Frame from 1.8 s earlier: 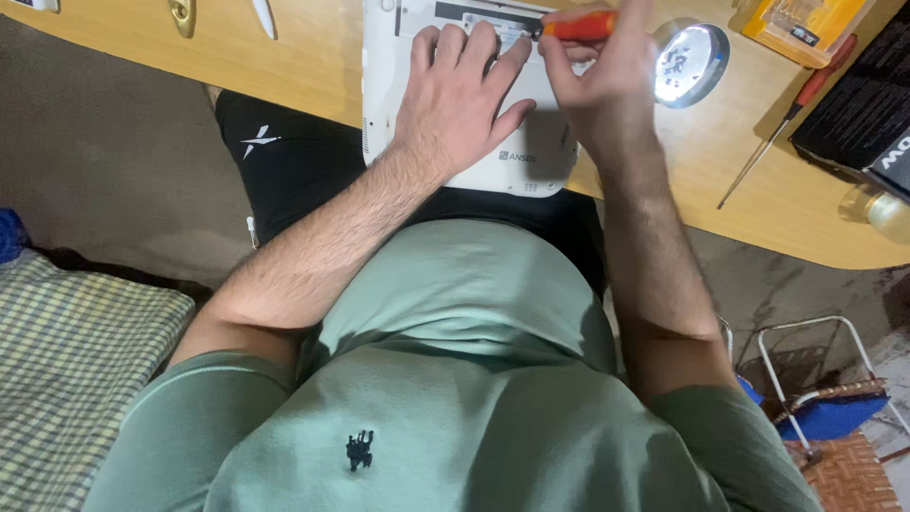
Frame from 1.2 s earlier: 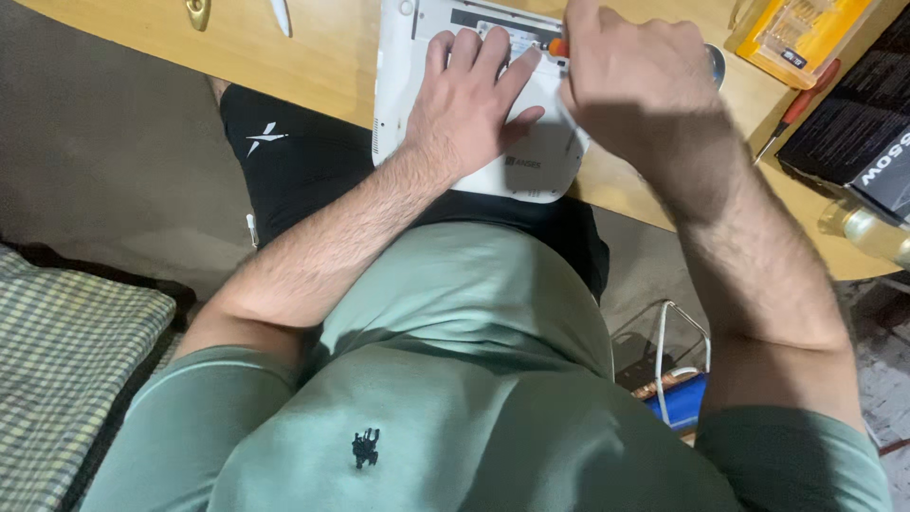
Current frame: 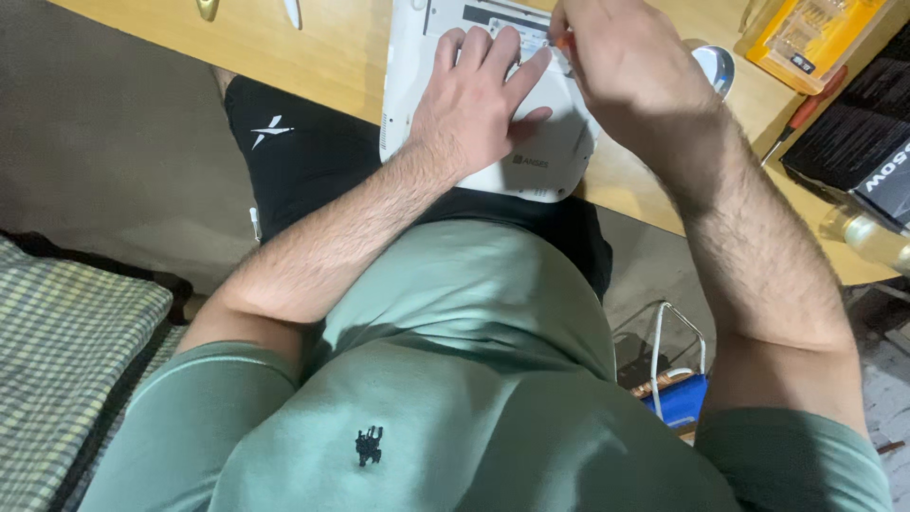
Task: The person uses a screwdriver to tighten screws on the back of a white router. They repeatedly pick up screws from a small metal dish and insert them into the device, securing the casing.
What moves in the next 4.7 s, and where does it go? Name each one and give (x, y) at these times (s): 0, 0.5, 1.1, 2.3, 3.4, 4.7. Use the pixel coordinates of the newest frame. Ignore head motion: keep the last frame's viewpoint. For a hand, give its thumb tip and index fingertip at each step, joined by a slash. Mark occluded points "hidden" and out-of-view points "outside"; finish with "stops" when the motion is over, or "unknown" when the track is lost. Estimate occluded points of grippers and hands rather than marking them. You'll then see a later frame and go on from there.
right hand: (573, 40)/(569, 50) (590, 60)/(601, 39) (573, 50)/(577, 42) (573, 36)/(577, 31) (551, 25)/(612, 41) (555, 50)/(608, 37)

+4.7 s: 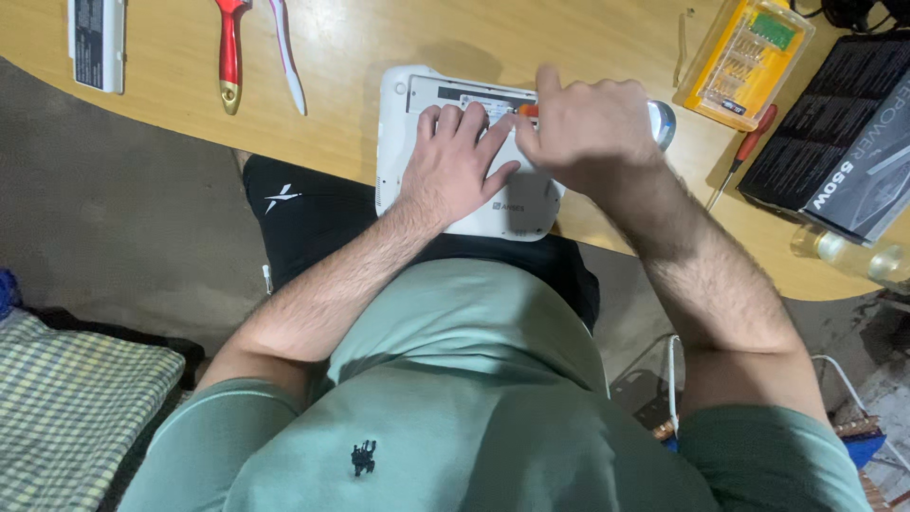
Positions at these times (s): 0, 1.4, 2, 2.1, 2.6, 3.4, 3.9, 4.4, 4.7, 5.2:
orange-handled screwdriver: (529, 111) (527, 105) (524, 107) (524, 108) (545, 122) (694, 169) (697, 166) (708, 169) (699, 163) (701, 166)
left hand: (516, 162)/(508, 114) (516, 164)/(505, 114) (516, 164)/(504, 114) (515, 163)/(506, 111) (516, 163)/(501, 108) (510, 160)/(499, 113) (501, 161)/(493, 115) (492, 157)/(487, 117) stops
right hand: (517, 115)/(561, 102) (527, 95)/(564, 98) (516, 104)/(541, 109) (519, 106)/(544, 109) (534, 122)/(553, 109) (683, 158)/(698, 161) (689, 158)/(692, 158) (700, 155)/(705, 159) stops

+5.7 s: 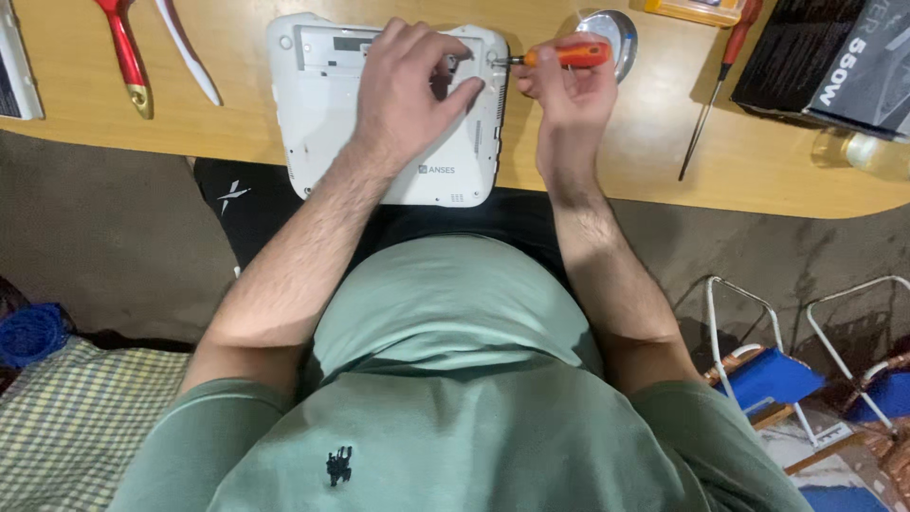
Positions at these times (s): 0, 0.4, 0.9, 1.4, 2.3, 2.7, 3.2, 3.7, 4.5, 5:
orange-handled screwdriver: (560, 55) (536, 59) (531, 60) (527, 57) (513, 59) (512, 59) (509, 64) (496, 62) hidden hidden
left hand: (483, 82)/(464, 54) (474, 69)/(469, 65) (473, 69)/(464, 72) (462, 71)/(452, 45) (459, 76)/(445, 74) (461, 77)/(445, 73) (467, 82)/(459, 67) stops
right hand: (543, 51)/(557, 47) (517, 54)/(530, 49) (509, 56)/(525, 49) (503, 55)/(518, 45) (490, 57)/(503, 49) (491, 55)/(504, 49) (491, 60)/(497, 54) (482, 63)/(489, 51) (488, 55)/(483, 48) (487, 49)/(517, 41)

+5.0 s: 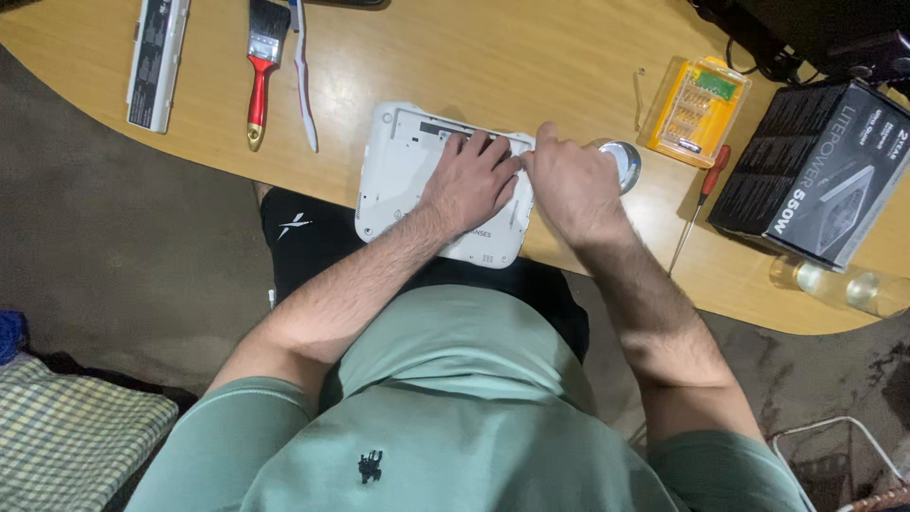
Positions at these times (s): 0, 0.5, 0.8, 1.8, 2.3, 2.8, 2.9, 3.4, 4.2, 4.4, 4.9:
right hand: (529, 154)/(553, 153) (534, 152)/(546, 150) (551, 146)/(554, 138) (528, 144)/(565, 147) (544, 158)/(555, 149) (537, 142)/(573, 157) (542, 164)/(560, 146) (530, 140)/(570, 158) (542, 152)/(566, 144) (533, 141)/(571, 154) (543, 160)/(554, 156)

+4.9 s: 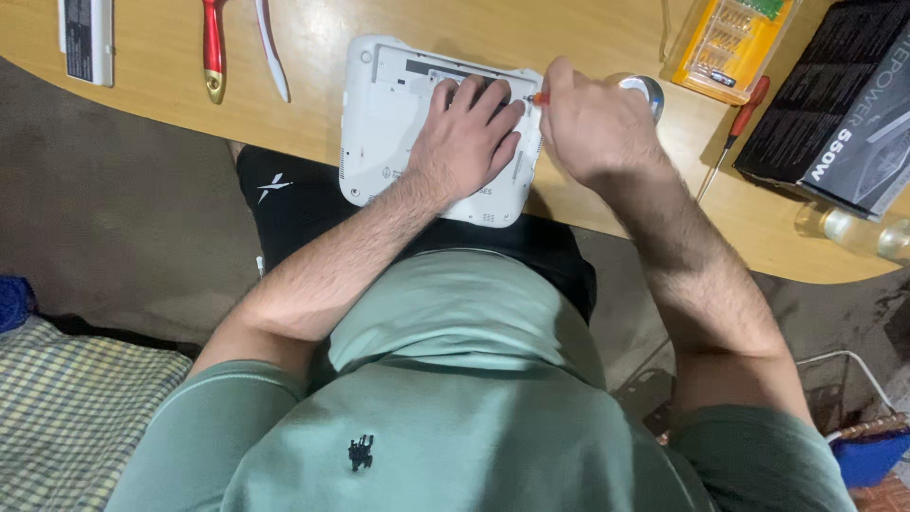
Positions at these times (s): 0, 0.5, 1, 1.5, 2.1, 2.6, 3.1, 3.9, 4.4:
orange-handled screwdriver: (540, 98) (541, 95) (544, 94) (538, 95) (540, 91) (542, 82) (586, 143) (617, 200) (610, 199)
left hand: (516, 131)/(515, 106) (516, 132)/(513, 105) (518, 132)/(515, 106) (516, 131)/(516, 103) (516, 131)/(512, 107) (515, 131)/(517, 102) (515, 133)/(520, 98) (521, 127)/(531, 101) (450, 166)/(427, 109)
right hand: (551, 101)/(564, 95) (544, 75)/(583, 95) (560, 84)/(583, 81) (535, 84)/(577, 81) (543, 84)/(563, 72) (530, 78)/(555, 75) (574, 133)/(571, 133) (618, 188)/(614, 194) (613, 180)/(608, 190)

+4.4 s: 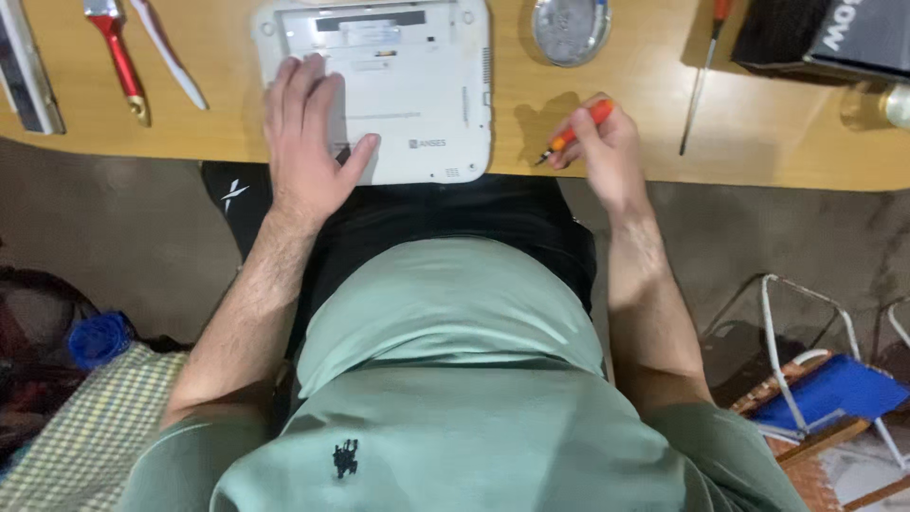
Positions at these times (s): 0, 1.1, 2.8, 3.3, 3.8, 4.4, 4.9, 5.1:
white netbook-like device: (377, 88) (387, 91) (394, 96) stops
orange-handled screwdriver: (574, 132) (546, 122) (608, 85) stops
long white battery pack: (28, 64) (28, 64) (51, 121) (157, 124) (278, 128) (383, 115) (382, 48) (377, 39)
left hand: (375, 134)/(335, 78) (290, 144)/(280, 114) (73, 97)/outside unknown
right hand: (578, 109)/(574, 123) (507, 119)/(497, 126) (501, 150)/(497, 133) (473, 149)/(474, 111) (398, 112)/(400, 49) (464, 117)/(483, 83) (463, 46)/(482, 12) (460, 42)/(476, 14)

